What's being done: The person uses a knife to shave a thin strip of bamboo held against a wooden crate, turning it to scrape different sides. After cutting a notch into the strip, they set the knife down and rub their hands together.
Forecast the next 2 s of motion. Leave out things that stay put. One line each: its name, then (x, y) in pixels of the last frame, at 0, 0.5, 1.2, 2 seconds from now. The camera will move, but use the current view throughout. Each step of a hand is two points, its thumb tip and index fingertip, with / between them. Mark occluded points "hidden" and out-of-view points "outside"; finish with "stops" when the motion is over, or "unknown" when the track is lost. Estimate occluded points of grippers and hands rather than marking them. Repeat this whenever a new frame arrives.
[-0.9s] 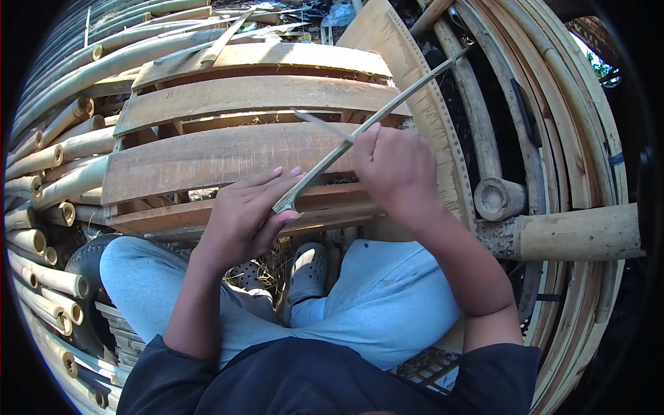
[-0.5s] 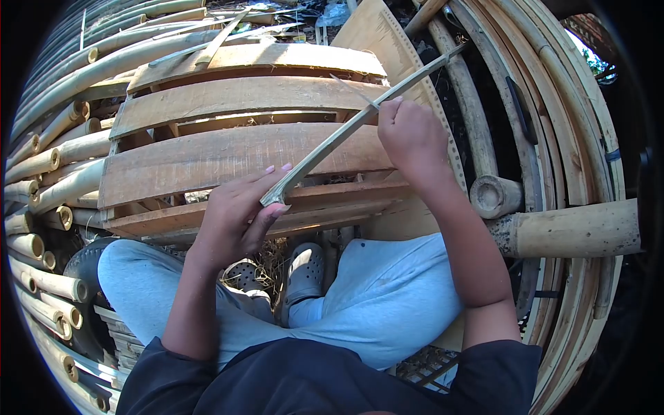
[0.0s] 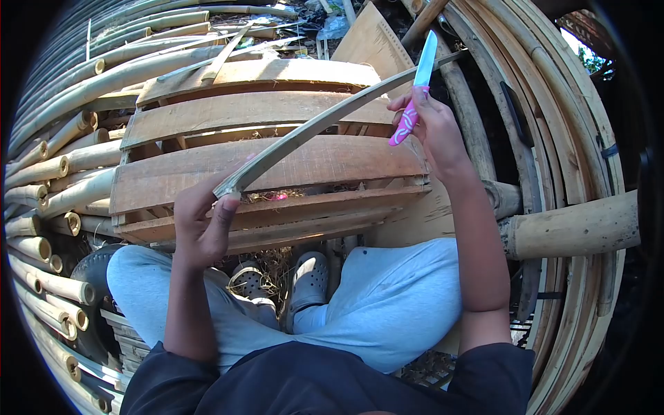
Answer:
thin bamboo strip: (334, 114) (336, 126) (336, 99) (351, 126)
knife with pink patterned handle: (417, 93) (406, 99) (391, 147) hidden
left hand: (238, 198)/(240, 172) (176, 178)/(185, 167) (219, 186)/(226, 168) (417, 208)/(397, 122)
right hand: (418, 86)/(397, 107) (417, 88)/(383, 94) (393, 150)/(404, 150) (425, 128)/(361, 112)

